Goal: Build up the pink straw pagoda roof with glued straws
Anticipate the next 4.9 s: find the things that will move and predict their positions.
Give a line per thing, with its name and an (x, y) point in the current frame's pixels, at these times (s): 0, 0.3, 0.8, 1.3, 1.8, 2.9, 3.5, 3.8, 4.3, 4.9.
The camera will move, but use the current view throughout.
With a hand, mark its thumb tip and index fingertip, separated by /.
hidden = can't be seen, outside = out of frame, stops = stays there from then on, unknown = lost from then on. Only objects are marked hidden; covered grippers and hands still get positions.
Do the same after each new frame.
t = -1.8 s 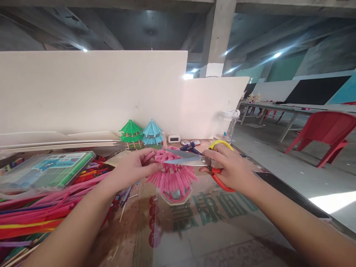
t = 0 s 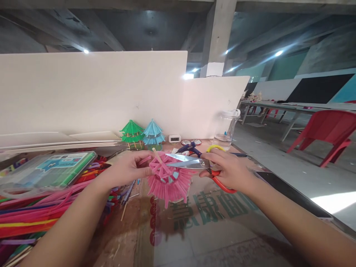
pink straw pagoda: (169, 178) (168, 176) (168, 180) (164, 182) (165, 184) (166, 183) (167, 181) (168, 180) (169, 177) (161, 174)
scissors with red and yellow handles: (205, 165) (207, 157) (202, 169) stops
short pink straw: hidden hidden hidden hidden (165, 166) (183, 188) (179, 188) (184, 186) (181, 183) (181, 183)
left hand: (159, 171)/(157, 170) (161, 169)/(161, 167) (162, 174)/(162, 172) (155, 146)/(153, 149) (167, 152)/(167, 154) (167, 154)/(167, 154) (166, 156)/(166, 156) (166, 155)/(167, 149) (170, 157)/(168, 161) (159, 157)/(152, 162)
right hand: (199, 174)/(199, 160) (199, 162)/(201, 155) (204, 172)/(199, 161) (203, 155)/(200, 160) (167, 176)/(165, 182) (175, 172)/(180, 179) (174, 171)/(182, 181) (179, 167)/(186, 178) (199, 153)/(203, 161) (214, 147)/(214, 151)

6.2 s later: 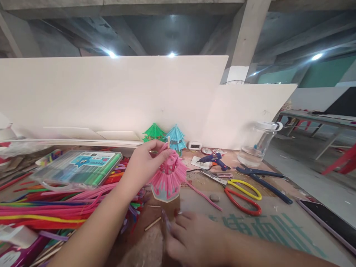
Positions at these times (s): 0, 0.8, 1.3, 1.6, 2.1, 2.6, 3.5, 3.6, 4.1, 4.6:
pink straw pagoda: (167, 177) (199, 194) (211, 196) (211, 196) (211, 196) (200, 199) stops
purple pen: (166, 220) (238, 187) (229, 166) (231, 170) (229, 171) (262, 197) (245, 201) stops
left hand: (173, 150)/(168, 153) (199, 169)/(195, 169) (215, 194)/(230, 191) (218, 201)/(233, 199) (230, 212)/(234, 203) (203, 175)/(199, 176) (203, 175)/(203, 179) stops
right hand: (167, 244)/(169, 244) (214, 166)/(212, 162) (215, 157)/(220, 165) (216, 163)/(218, 171) (215, 164)/(217, 173) (220, 170)/(223, 171) (207, 176)/(215, 178) stops

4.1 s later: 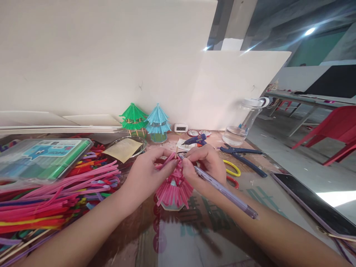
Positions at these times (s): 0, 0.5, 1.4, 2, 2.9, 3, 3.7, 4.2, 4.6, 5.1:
purple pen: (219, 186) (218, 185) (211, 187) (218, 183) (216, 181) (216, 180) (217, 182) (212, 183) stops
left hand: (176, 160)/(177, 164) (177, 160)/(177, 164) (173, 160)/(171, 148) (173, 159)/(174, 159) (172, 159)/(175, 161) (172, 159)/(175, 161) (170, 159)/(173, 162) (172, 162)/(172, 165) (171, 162)/(172, 165) (170, 163)/(171, 167)
right hand: (182, 162)/(189, 163) (182, 161)/(189, 163) (183, 164)/(186, 163) (183, 163)/(187, 162) (183, 161)/(187, 163) (184, 161)/(186, 162) (183, 163)/(186, 163) (179, 165)/(182, 165) stops

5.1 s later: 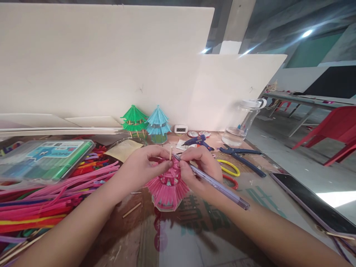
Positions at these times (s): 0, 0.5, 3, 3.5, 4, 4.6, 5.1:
pink straw pagoda: (168, 185) (168, 190) (171, 187) (173, 182) (177, 179) stops
short pink straw: hidden (200, 192) hidden (200, 143) (204, 166) (210, 189) (203, 184)
purple pen: (212, 182) (200, 160) (131, 205) (131, 205) (131, 205) hidden hidden
left hand: (171, 163)/(171, 167) (181, 199)/(190, 163) (172, 164)/(174, 164) (175, 158)/(171, 162) (172, 155)/(168, 146) (177, 155)/(172, 145) (178, 159)/(176, 153)
right hand: (180, 164)/(181, 164) (197, 154)/(193, 149) unknown

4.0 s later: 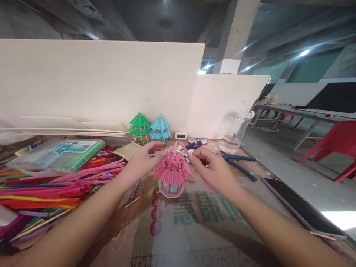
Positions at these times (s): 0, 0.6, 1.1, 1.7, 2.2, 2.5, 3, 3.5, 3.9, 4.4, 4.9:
short pink straw: (192, 159) (196, 178) (191, 175) stops
blue hot glue gun: (194, 145) (194, 145) (194, 145) (194, 146) (212, 133) (215, 135) (212, 141) (202, 152) stops
left hand: (169, 152)/(167, 147) (173, 153)/(171, 146) (174, 157)/(173, 153) (172, 159)/(174, 154) (173, 160)/(177, 155) (172, 159)/(176, 155) (175, 161)/(174, 155) stops
right hand: (189, 158)/(195, 167) (188, 158)/(193, 168) (205, 151)/(206, 156) (194, 149)/(196, 146) (204, 139)/(204, 143) (207, 141)/(208, 144) (210, 152)/(205, 154) (193, 161)/(202, 161) (192, 161)/(198, 158) (192, 162)/(198, 160) (192, 162)/(203, 161)

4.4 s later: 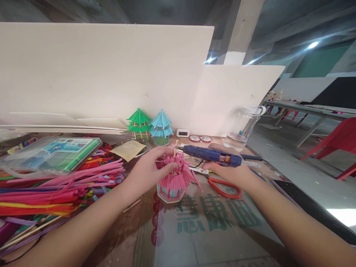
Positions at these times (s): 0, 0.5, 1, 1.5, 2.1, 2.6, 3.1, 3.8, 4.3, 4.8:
short pink straw: (197, 182) (197, 182) (197, 182) (197, 182) (197, 182) (197, 182) (197, 182) (197, 182) (197, 185) (197, 145)
blue hot glue gun: (213, 156) (213, 156) (214, 156) (215, 156) (213, 156) (213, 155) (209, 140) (197, 145) stops
right hand: (197, 164)/(204, 161) (198, 164)/(210, 163) (199, 163)/(211, 163) (199, 163)/(211, 164) (198, 165)/(212, 165) (198, 163)/(210, 163) (201, 143)/(201, 143) (205, 151)/(206, 147) (190, 174)/(195, 179) (200, 145)/(207, 157)

